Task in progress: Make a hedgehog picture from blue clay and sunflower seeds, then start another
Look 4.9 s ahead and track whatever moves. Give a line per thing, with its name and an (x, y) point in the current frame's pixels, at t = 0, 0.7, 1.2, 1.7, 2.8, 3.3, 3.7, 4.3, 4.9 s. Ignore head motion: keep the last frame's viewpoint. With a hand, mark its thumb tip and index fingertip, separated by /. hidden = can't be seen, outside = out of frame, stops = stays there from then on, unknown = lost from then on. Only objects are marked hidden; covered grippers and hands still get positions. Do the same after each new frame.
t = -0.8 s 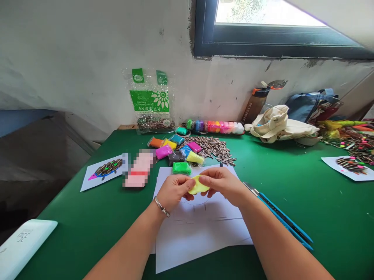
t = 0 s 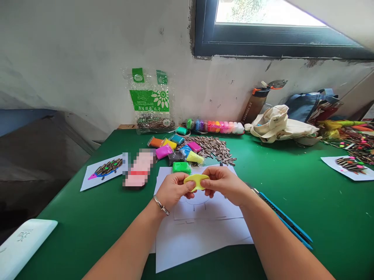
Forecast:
flattened piece of yellow clay: (197, 182) (196, 184) (200, 188) (199, 191) (199, 190) (200, 188) (200, 189) (195, 195) (192, 197)
left hand: (201, 182)/(196, 185) (202, 187)/(197, 179) (200, 179)/(198, 186) (200, 179)/(196, 191) (201, 182)/(198, 186) (200, 183)/(195, 185) (194, 187)/(194, 192) (183, 186)/(184, 192) (184, 186)/(183, 194)
right hand: (200, 183)/(202, 184) (199, 179)/(198, 183) (200, 180)/(199, 186) (197, 180)/(197, 187) (197, 180)/(197, 184) (198, 179)/(195, 178) (204, 182)/(203, 183) (201, 188)/(199, 192) (196, 189)/(194, 193)

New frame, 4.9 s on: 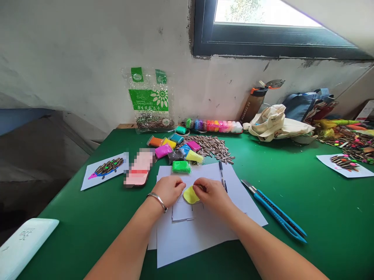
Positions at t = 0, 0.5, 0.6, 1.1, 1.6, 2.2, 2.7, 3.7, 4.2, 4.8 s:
left hand: (184, 184)/(183, 192) (184, 192)/(185, 193) stops
right hand: (196, 187)/(193, 191) (195, 188)/(193, 191) (195, 188)/(194, 191) (196, 189)/(194, 191) (200, 191)/(200, 189) (206, 191)/(205, 197) (205, 189)/(204, 193) (209, 185)/(206, 188) (206, 191)/(205, 195) (202, 191)/(196, 191)

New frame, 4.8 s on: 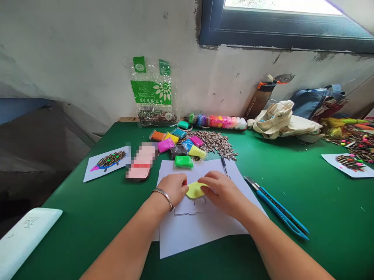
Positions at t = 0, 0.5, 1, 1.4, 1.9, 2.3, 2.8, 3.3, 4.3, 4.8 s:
left hand: (185, 187)/(185, 189) (185, 186)/(186, 188) (186, 186)/(186, 188) (185, 186)/(186, 188) (185, 186)/(186, 187) (185, 186)/(186, 188) (184, 185)/(185, 187) (183, 183)/(185, 186) (181, 181)/(184, 187) (181, 180)/(184, 186)
right hand: (204, 186)/(199, 186) (196, 193)/(193, 190) (196, 193)/(193, 189) (199, 190)/(195, 183) (199, 191)/(195, 184) (198, 190)/(196, 187) (191, 196)/(192, 191) (190, 199)/(190, 192) (190, 201)/(186, 189) (188, 203)/(188, 194)

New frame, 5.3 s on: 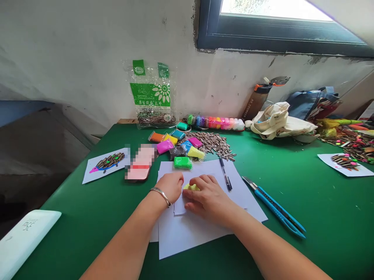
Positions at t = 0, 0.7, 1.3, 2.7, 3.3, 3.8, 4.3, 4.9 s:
left hand: (180, 181)/(184, 186) (181, 181)/(184, 186) (187, 190)/(184, 189) (194, 198)/(187, 189) stops
right hand: (188, 204)/(186, 196) (194, 206)/(190, 197) (205, 198)/(197, 198) (210, 197)/(203, 202) (207, 199)/(203, 205) (213, 196)/(208, 202) (215, 192)/(208, 196) (213, 188)/(209, 193)

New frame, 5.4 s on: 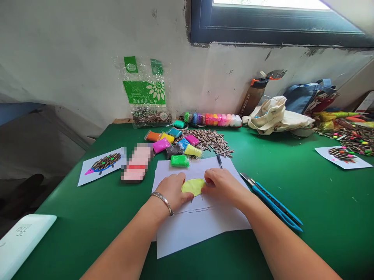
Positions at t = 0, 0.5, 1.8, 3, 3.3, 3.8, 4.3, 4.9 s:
right hand: (207, 187)/(210, 185) (206, 182)/(210, 183) (207, 184)/(209, 184) (206, 172)/(208, 180) (209, 179)/(197, 180) (208, 182)/(196, 182) (202, 185)/(191, 184) (202, 187)/(189, 185)

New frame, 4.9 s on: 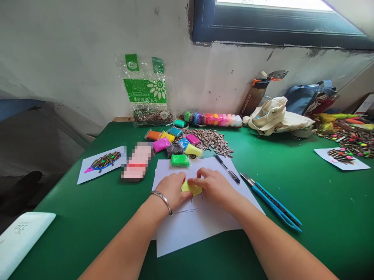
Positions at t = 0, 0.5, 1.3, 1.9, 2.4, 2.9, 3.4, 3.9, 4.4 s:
left hand: (190, 194)/(184, 186) (190, 194)/(185, 186) (195, 197)/(194, 181) (193, 194)/(194, 181) (183, 181)/(184, 177) (184, 185)/(185, 176) stops
right hand: (202, 187)/(189, 184) (210, 180)/(195, 176) (208, 184)/(197, 184) (213, 181)/(204, 181) (206, 184)/(209, 184) stops

